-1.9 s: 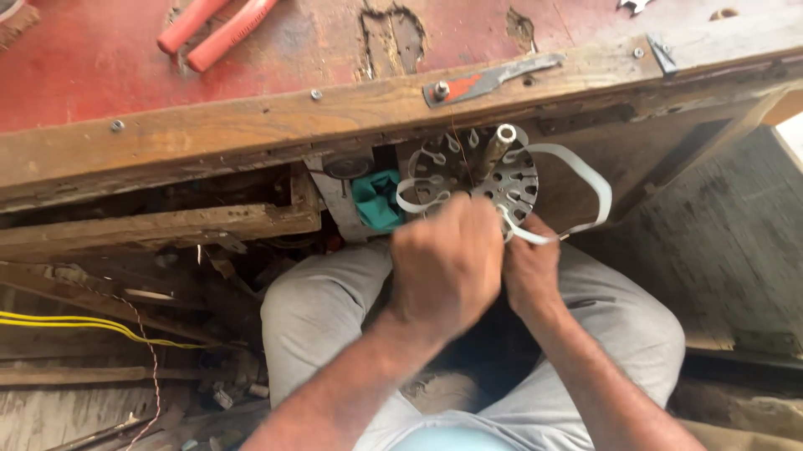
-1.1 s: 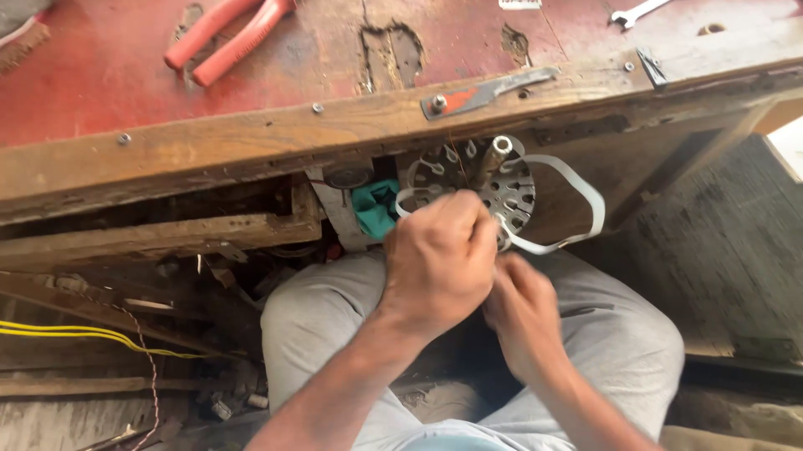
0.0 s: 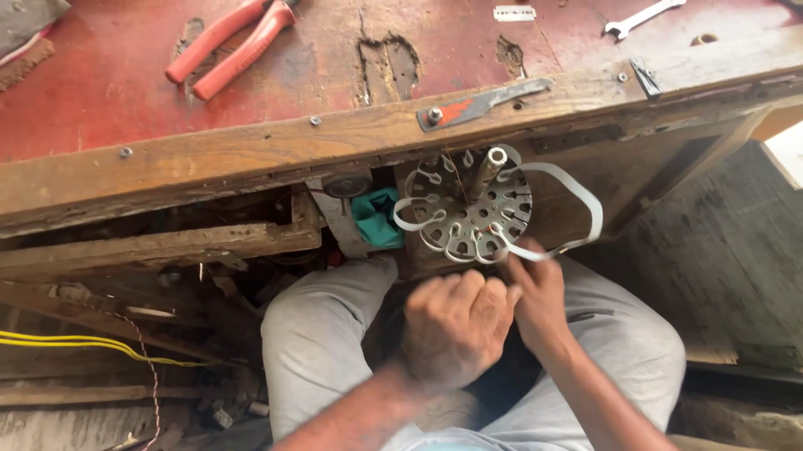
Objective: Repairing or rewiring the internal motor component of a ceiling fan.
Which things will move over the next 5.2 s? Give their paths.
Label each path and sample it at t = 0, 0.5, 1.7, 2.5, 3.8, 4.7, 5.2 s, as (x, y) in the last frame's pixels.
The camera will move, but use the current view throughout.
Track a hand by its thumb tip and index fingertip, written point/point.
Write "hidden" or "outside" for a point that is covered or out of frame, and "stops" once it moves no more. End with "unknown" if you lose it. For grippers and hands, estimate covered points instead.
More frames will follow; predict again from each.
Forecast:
thin copper wire: (502, 266) (499, 286) (499, 259) hidden (489, 256) (495, 252) (480, 225)
white insulation strip: (595, 208) (595, 208) (595, 208) (595, 208) (595, 208) (595, 208) (578, 201)
left hand: (515, 292)/(494, 294) (498, 275)/(502, 281) (501, 268)/(485, 281) (490, 227)/(480, 250) (487, 222)/(467, 205) (489, 265)/(485, 241) (499, 260)/(496, 233)
right hand: (506, 259)/(500, 251) (516, 332)/(502, 319) (504, 242)/(494, 233) (489, 240)/(483, 236) (493, 251)/(487, 252) (492, 255)/(483, 262) (539, 244)/(535, 231)

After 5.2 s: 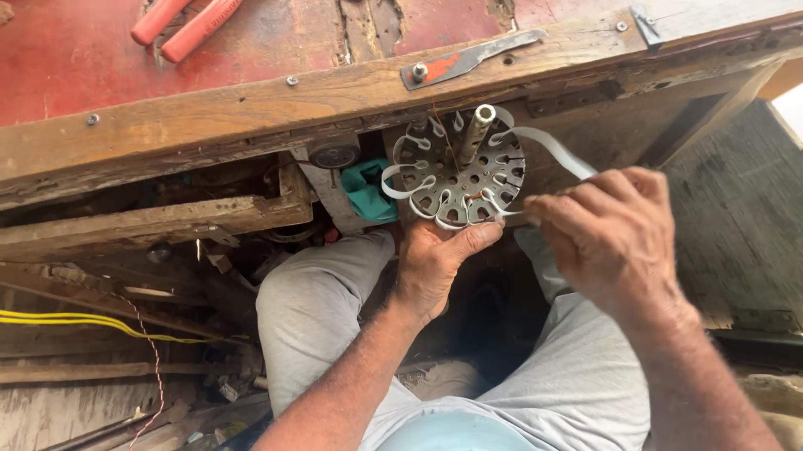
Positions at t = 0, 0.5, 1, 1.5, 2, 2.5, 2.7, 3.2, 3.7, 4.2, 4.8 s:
thin copper wire: (478, 199) (478, 199) (478, 199) (478, 199) (478, 199) (478, 199) (478, 199) (475, 235) (483, 199) (497, 246) (486, 233)
white insulation strip: (577, 167) (534, 145) (522, 133) (517, 129) (519, 126) (532, 125) (546, 148) stops
left hand: (492, 233)/(489, 204) (489, 230)/(489, 200) (487, 232)/(483, 188) (485, 229)/(483, 189) (486, 231)/(482, 189) (484, 228)/(481, 182) (482, 230)/(479, 182) (457, 262)/(467, 264) (457, 206)/(458, 206) (497, 228)/(485, 242) (450, 212)/(452, 202)
right hand: (535, 215)/(530, 202) (532, 194)/(524, 170) (521, 180)/(527, 156) (513, 178)/(521, 167) (506, 178)/(519, 171) (525, 203)/(504, 177) (538, 200)/(521, 173) (480, 234)/(469, 226) (518, 219)/(495, 200) (508, 259)/(503, 276) (517, 259)/(497, 244)

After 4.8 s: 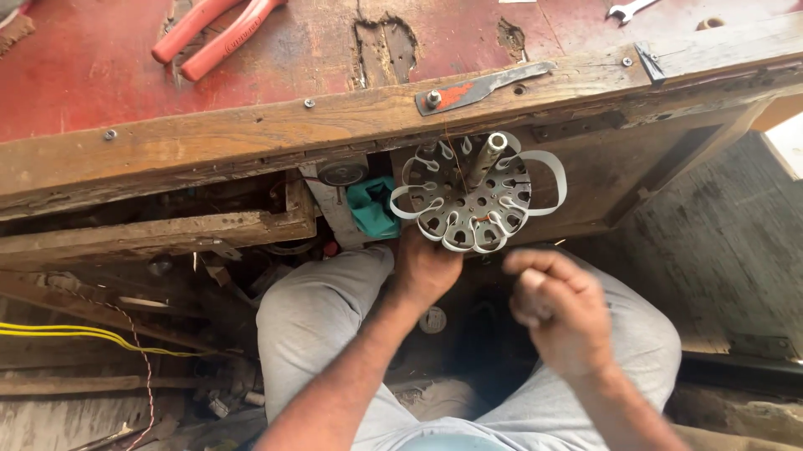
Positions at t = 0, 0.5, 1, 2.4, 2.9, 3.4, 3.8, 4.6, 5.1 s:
thin copper wire: (496, 251) (503, 266) (493, 259) (506, 248) (497, 210) (496, 250) (499, 266) (499, 230) (511, 272)
left hand: (461, 229)/(463, 220) (518, 260)/(514, 269) (459, 233)/(460, 225) (501, 227)/(489, 242) (484, 269)/(478, 281) (500, 269)/(493, 280) (485, 274)/(478, 278) (458, 224)/(447, 230) (520, 262)/(514, 272)
right hand: (525, 278)/(506, 262) (504, 298)/(500, 311) (506, 285)/(495, 275) (493, 246)/(486, 248) (537, 240)/(515, 220) (501, 270)/(494, 272) (517, 299)/(506, 282) (529, 261)/(516, 246) (505, 290)/(496, 292)

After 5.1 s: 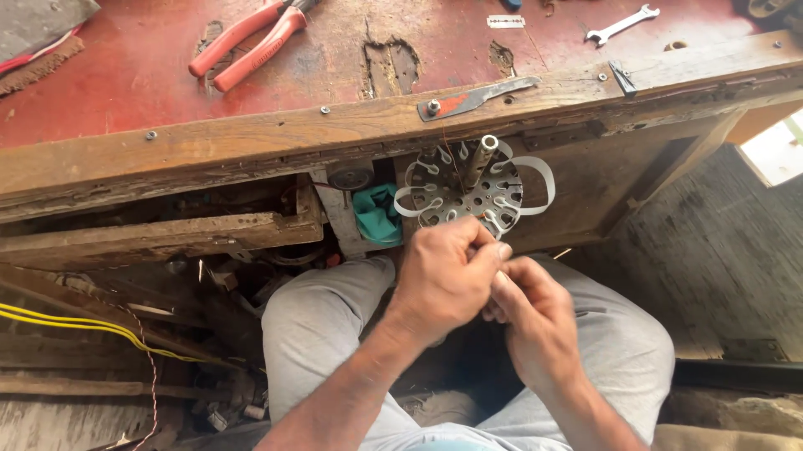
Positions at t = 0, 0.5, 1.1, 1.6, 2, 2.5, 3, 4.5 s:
thin copper wire: (502, 261) (491, 244) (497, 253) (491, 237) (499, 246) (507, 244) (492, 249) (466, 258)
left hand: (509, 251)/(505, 261) (505, 262)/(485, 268) (501, 272)/(502, 291) (490, 205)/(478, 218) (471, 232)/(457, 244) (511, 251)/(500, 264) (480, 205)/(472, 223) (459, 255)/(445, 257)
right hand: (497, 280)/(489, 282) (493, 263)/(484, 257) (507, 264)/(502, 255) (482, 245)/(472, 247) (518, 271)/(507, 264) (509, 263)/(502, 254) (484, 250)/(481, 264) (461, 259)/(454, 265)

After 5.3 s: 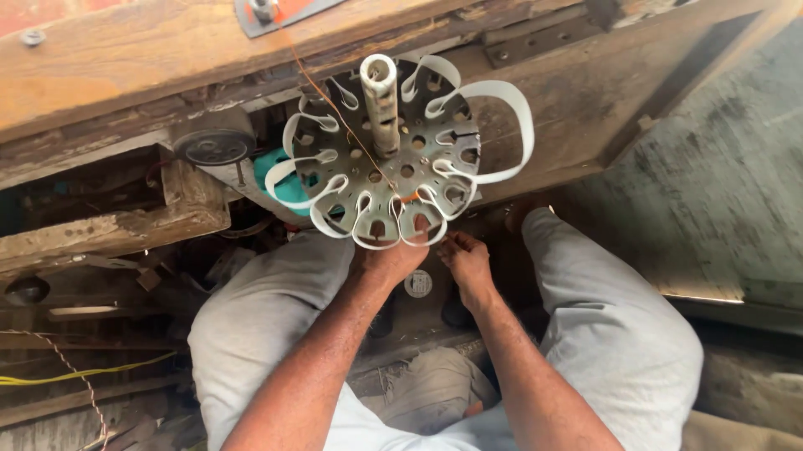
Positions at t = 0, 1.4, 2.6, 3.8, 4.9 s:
thin copper wire: (409, 200) (313, 311) (334, 339) (380, 314) hidden
white wire spool: (418, 284) hidden hidden hidden (435, 301)
left hand: (419, 220)/(410, 223) (425, 217)/(415, 220) (425, 237)/(417, 235) (300, 267)/(299, 269) (441, 279)/(433, 292)
right hand: (444, 237)/(437, 239) (448, 242)/(445, 240) (448, 263)/(451, 266) (453, 278)/(454, 281) (440, 300)/(438, 298)

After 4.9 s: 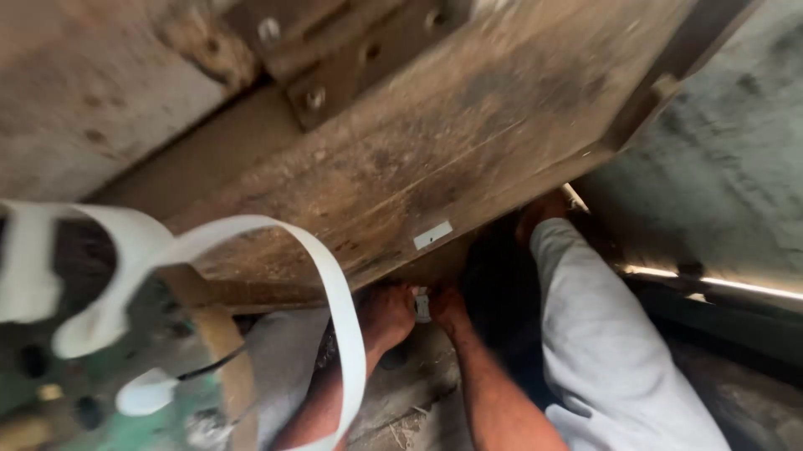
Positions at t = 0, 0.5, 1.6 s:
white wire spool: (420, 304) (446, 307) (444, 295)
left hand: (414, 291)/(409, 305) (425, 295)/(421, 299) (430, 310)/(429, 317)
right hand: (432, 294)/(430, 291) (448, 297)/(449, 290) (452, 296)/(451, 276)

